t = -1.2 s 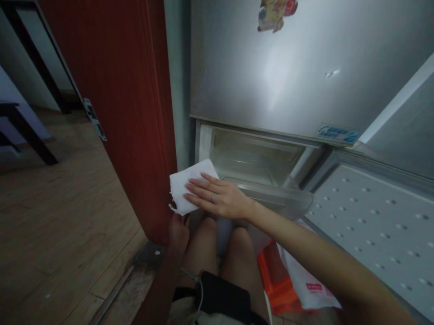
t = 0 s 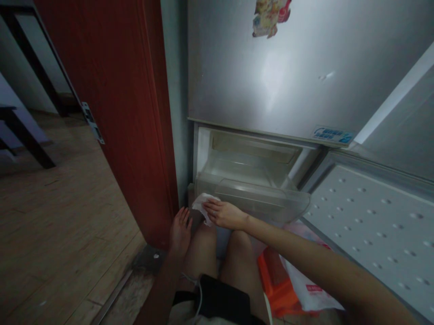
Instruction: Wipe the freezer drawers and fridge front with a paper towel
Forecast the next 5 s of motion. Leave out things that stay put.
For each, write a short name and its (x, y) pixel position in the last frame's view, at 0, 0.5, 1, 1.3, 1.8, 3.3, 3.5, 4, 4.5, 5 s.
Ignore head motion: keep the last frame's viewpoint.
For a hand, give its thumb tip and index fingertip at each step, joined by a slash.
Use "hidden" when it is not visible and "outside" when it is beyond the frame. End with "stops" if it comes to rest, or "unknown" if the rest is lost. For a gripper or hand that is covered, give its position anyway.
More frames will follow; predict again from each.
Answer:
white paper towel: (205, 206) (204, 207) (201, 206) (200, 190) (203, 202) (312, 207) (300, 205) (293, 238) (286, 220) (285, 222)
left hand: (181, 217)/(183, 209) (181, 217)/(184, 210) (181, 217)/(184, 210) (182, 218)/(183, 210) (183, 219)/(186, 212) (197, 207)/(198, 203) stops
right hand: (210, 218)/(207, 214) (209, 217)/(207, 213) (208, 218)/(205, 213) (207, 202)/(202, 198) (210, 213)/(207, 210) (310, 229)/(310, 210) (301, 227)/(299, 208) (298, 255)/(301, 240) (278, 236)/(283, 218) (277, 235)/(287, 220)

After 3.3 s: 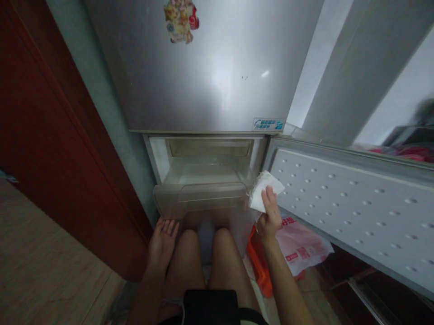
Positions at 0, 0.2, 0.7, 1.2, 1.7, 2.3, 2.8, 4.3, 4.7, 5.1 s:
white paper towel: (265, 190) (257, 192) (262, 222) (252, 208) (252, 210) (234, 203) (213, 206) (190, 207) (230, 201) (225, 198)
right hand: (268, 211)/(263, 194) (263, 211)/(256, 195) (269, 235)/(269, 221) (249, 225)/(250, 207) (248, 225)/(252, 208) (227, 217)/(233, 203) (212, 224)/(213, 206) (193, 221)/(184, 209) (233, 212)/(224, 203) (226, 209)/(217, 201)

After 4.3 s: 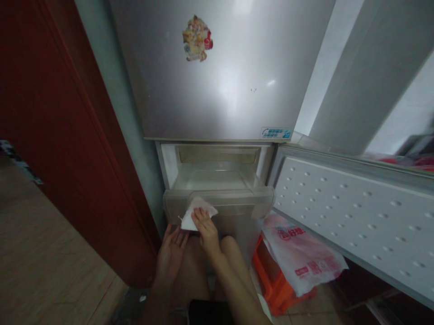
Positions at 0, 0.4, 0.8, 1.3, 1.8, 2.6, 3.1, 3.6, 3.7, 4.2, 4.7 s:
white paper towel: (197, 213) (238, 208) (232, 205) (237, 206) (237, 216) (219, 218) (276, 226) (276, 208) (269, 213) (262, 206) (252, 207)
left hand: (175, 234)/(172, 224) (177, 235)/(172, 223) (175, 234)/(172, 223) (177, 235)/(172, 222) (177, 235)/(175, 224) (176, 236)/(175, 225) (180, 230)/(165, 217) (198, 210)/(196, 193) (198, 210)/(197, 192) (198, 213)/(197, 194) (195, 216)/(191, 197)
right hand: (201, 227)/(192, 215) (240, 220)/(231, 210) (234, 216)/(224, 207) (241, 217)/(231, 208) (240, 227)/(233, 215) (218, 230)/(209, 222) (278, 245)/(268, 228) (286, 208)/(278, 206) (280, 214)/(273, 221) (272, 203)/(272, 205) (263, 203)/(262, 206)

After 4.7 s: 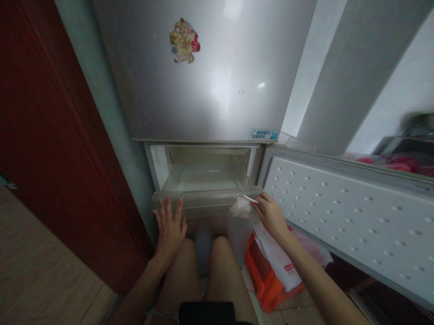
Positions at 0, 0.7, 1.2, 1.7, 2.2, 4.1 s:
white paper towel: (241, 207) (234, 194) (232, 185) (229, 178) (228, 176) (241, 234)
clear plastic freezer drawer: (207, 200) (206, 187) (206, 178) (207, 175) (206, 173) (210, 170)
left hand: (185, 217)/(181, 199) (184, 199)/(184, 182) (185, 188)/(187, 173) (189, 181)/(189, 169) (194, 180)/(189, 167) (249, 236)/(258, 223)
right hand: (252, 202)/(252, 205) (243, 188)/(242, 190) (240, 179)/(238, 181) (237, 174)/(236, 175) (236, 172)/(235, 173) (247, 230)/(243, 229)

